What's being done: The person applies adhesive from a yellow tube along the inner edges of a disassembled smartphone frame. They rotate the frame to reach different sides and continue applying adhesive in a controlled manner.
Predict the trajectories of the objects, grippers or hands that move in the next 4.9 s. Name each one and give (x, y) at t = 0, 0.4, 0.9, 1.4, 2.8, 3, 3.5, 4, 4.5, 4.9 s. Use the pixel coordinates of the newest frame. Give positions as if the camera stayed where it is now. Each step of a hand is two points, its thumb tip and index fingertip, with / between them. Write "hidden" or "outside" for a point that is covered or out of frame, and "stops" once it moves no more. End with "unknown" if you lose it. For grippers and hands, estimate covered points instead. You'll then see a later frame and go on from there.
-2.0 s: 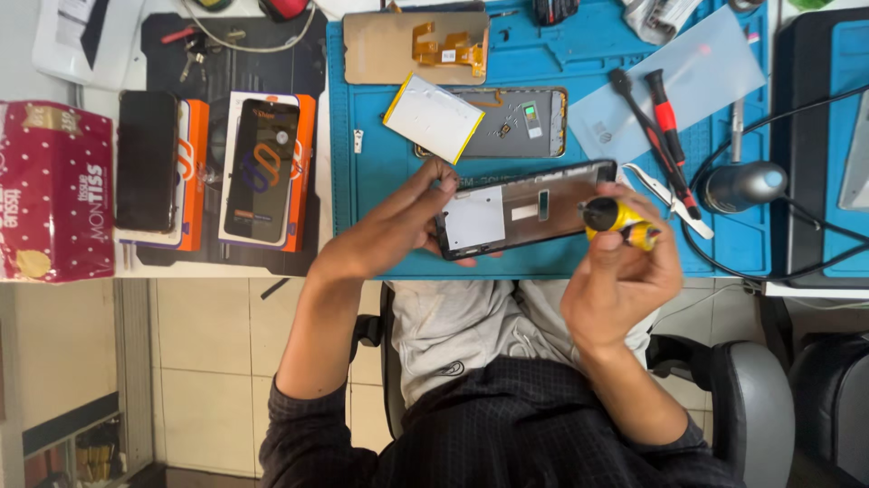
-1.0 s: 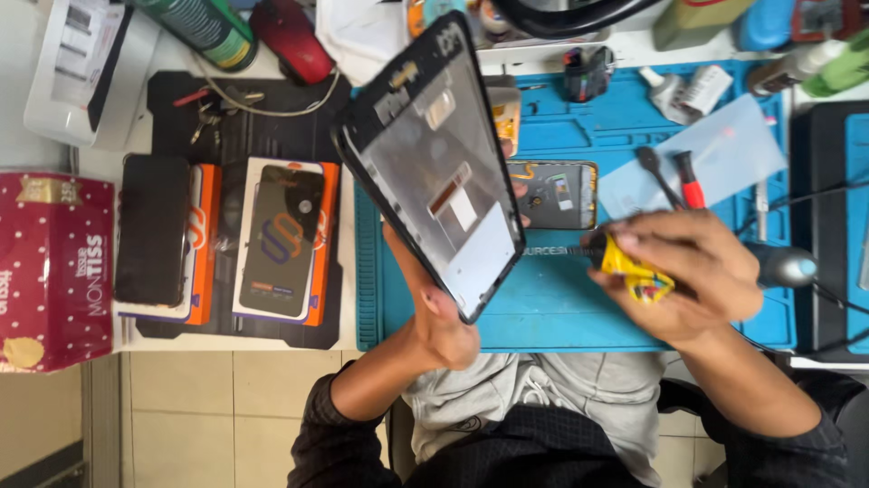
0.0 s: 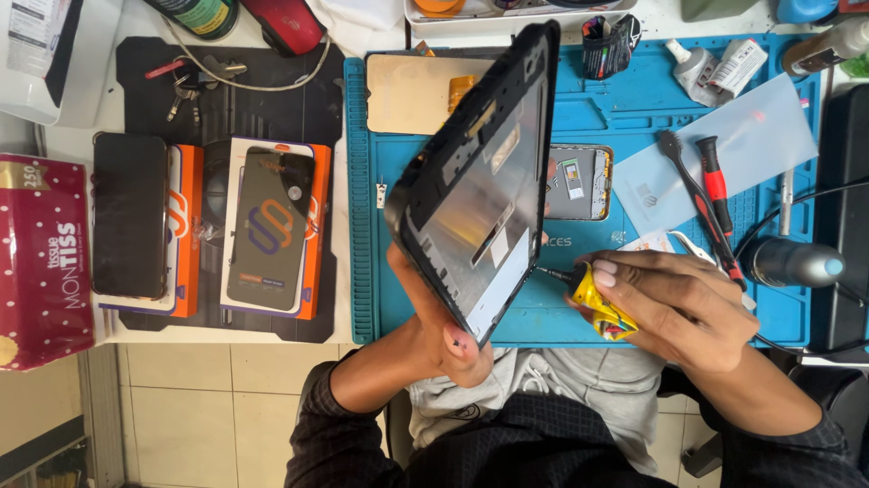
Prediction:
black smartphone frame: (482, 190) (472, 193) (474, 182) (482, 170) (504, 159) (508, 161) (522, 164) (538, 168) (545, 170) (546, 172)
yellow adhesive tube: (597, 298) (596, 299) (596, 302) (593, 310) (578, 304) (575, 307) (570, 313) (567, 318) (571, 316) (573, 311)
left hand: (456, 327)/(421, 228) (456, 337)/(438, 192) (440, 311)/(420, 188) (425, 270)/(446, 168) (428, 219)/(477, 159) (434, 212)/(487, 166) (445, 203)/(505, 166) (451, 211)/(510, 174) (454, 212)/(509, 159) (458, 216)/(512, 161)
right hand: (579, 297)/(604, 271) (579, 298)/(603, 272) (578, 302)/(602, 274) (573, 312)/(596, 282) (556, 312)/(580, 277) (563, 322)/(578, 281) (565, 328)/(569, 289) (564, 336)/(568, 293) (568, 331)/(570, 289) (566, 327)/(578, 284)

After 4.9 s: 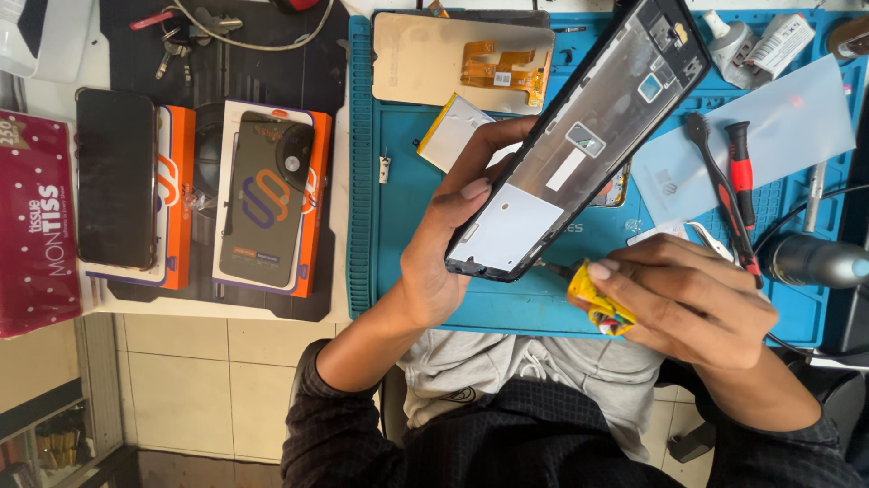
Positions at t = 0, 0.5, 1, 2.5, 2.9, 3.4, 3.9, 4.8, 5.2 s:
yellow adhesive tube: (595, 294) (597, 295) (594, 299) (591, 299) (604, 290) (600, 292) (621, 280) (620, 282) (614, 285)
right hand: (585, 311)/(602, 266) (578, 301)/(601, 263) (589, 316)/(599, 270) (589, 301)/(599, 271) (580, 292)/(609, 260) (577, 293)/(606, 264) (597, 288)/(625, 253) (597, 285)/(627, 255) (593, 282)/(620, 252)

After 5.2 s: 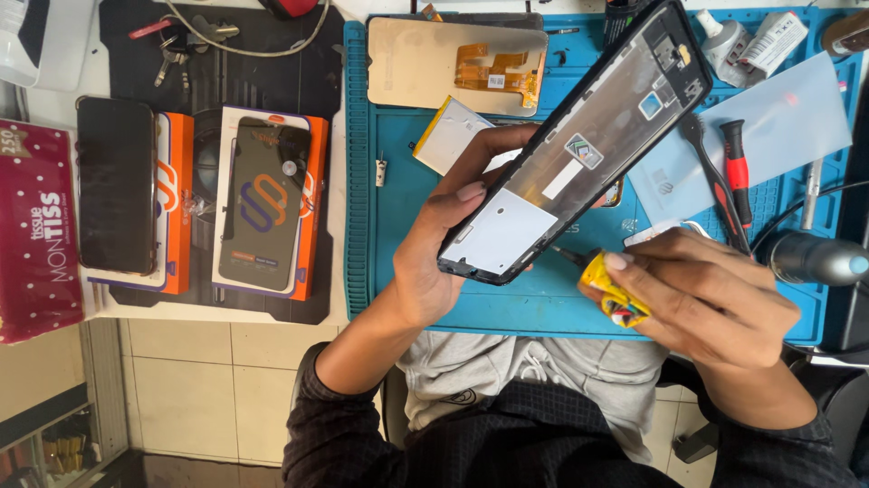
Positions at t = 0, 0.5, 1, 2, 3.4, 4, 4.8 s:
yellow adhesive tube: (608, 285) (620, 279) (629, 272) (625, 278) (637, 273) (654, 265) (641, 274)
right hand: (588, 282)/(613, 252) (602, 289)/(626, 252) (616, 282)/(641, 249) (615, 269)/(637, 243) (615, 272)/(645, 247) (625, 251)/(664, 228) (617, 271)/(649, 246)

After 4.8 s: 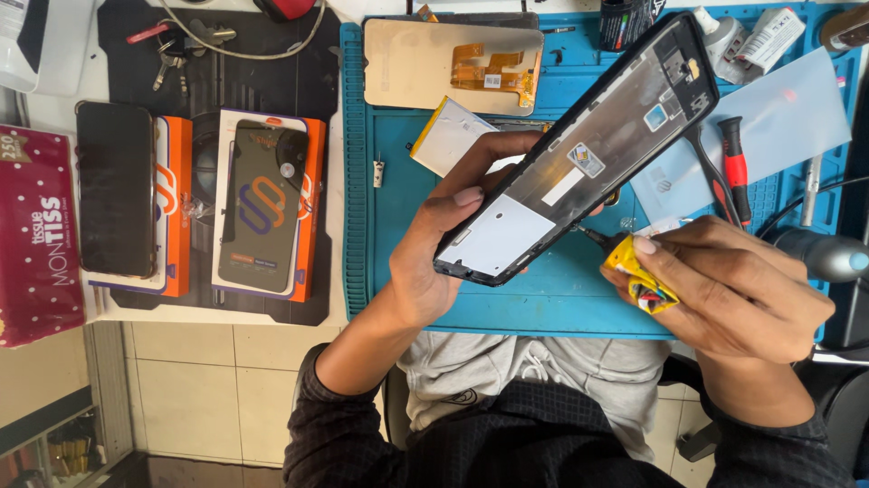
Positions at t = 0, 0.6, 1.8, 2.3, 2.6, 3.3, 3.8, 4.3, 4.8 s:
yellow adhesive tube: (637, 270) (652, 262) (668, 253) (659, 255) (665, 251) (673, 251) (677, 246) stops
right hand: (613, 267)/(644, 241) (623, 246)/(659, 223) (639, 247)/(675, 222) (640, 259)/(674, 223) (648, 274)/(652, 215) (649, 238)/(687, 218) (647, 247)/(687, 219) (653, 240)/(696, 211) (654, 240)/(700, 213)

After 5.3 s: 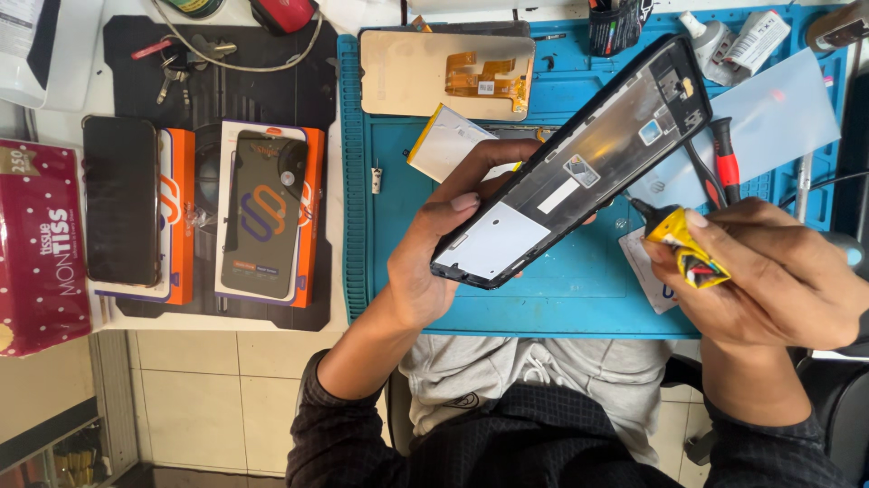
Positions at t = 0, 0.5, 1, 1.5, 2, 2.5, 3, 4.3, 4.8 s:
black smartphone frame: (572, 165) (572, 166) (574, 165) (573, 165) (575, 166) (576, 166) (575, 167) (576, 331) (560, 259)
yellow adhesive tube: (683, 243) (684, 243) (696, 239) (675, 249) (698, 236) (707, 233) (709, 232) (843, 249) outside
left hand: (463, 197)/(541, 144) (465, 197)/(543, 143) (465, 199)/(540, 151) (463, 200)/(540, 143) (466, 199)/(544, 151) (466, 199)/(544, 145) (468, 199)/(546, 145) (432, 198)/(596, 252) outside/(548, 206)
right hand: (660, 243)/(697, 217) (651, 237)/(698, 216) (656, 247)/(702, 221) (648, 245)/(691, 219) (658, 237)/(711, 211) (665, 236)/(714, 208) (671, 228)/(720, 204) outside/(851, 241) outside/(834, 230)

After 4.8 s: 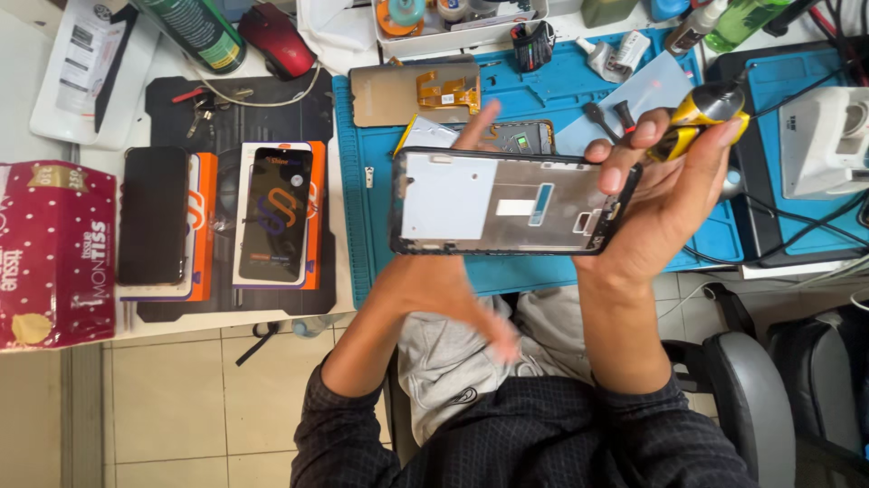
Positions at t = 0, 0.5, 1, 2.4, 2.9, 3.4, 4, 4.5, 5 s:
black smartphone frame: (513, 203) (480, 227) (442, 198) (469, 195) stops
yellow adhesive tube: (698, 119) (640, 102) (587, 201) (575, 239) (571, 239) (578, 236) (578, 233) (575, 238) (581, 234)
left hand: (510, 359)/(479, 122) (507, 279)/(484, 177) (472, 219)/(447, 174) (505, 208)/(474, 164) (507, 207)/(476, 157) (504, 211)/(473, 159) (508, 210)/(474, 157) (504, 209)/(472, 161) (501, 213)/(474, 161)
right hand: (738, 141)/(674, 132) (678, 115)/(631, 121) (562, 206)/(592, 182) (547, 237)/(583, 222) (546, 240)/(581, 224) (549, 232)/(584, 220) stops

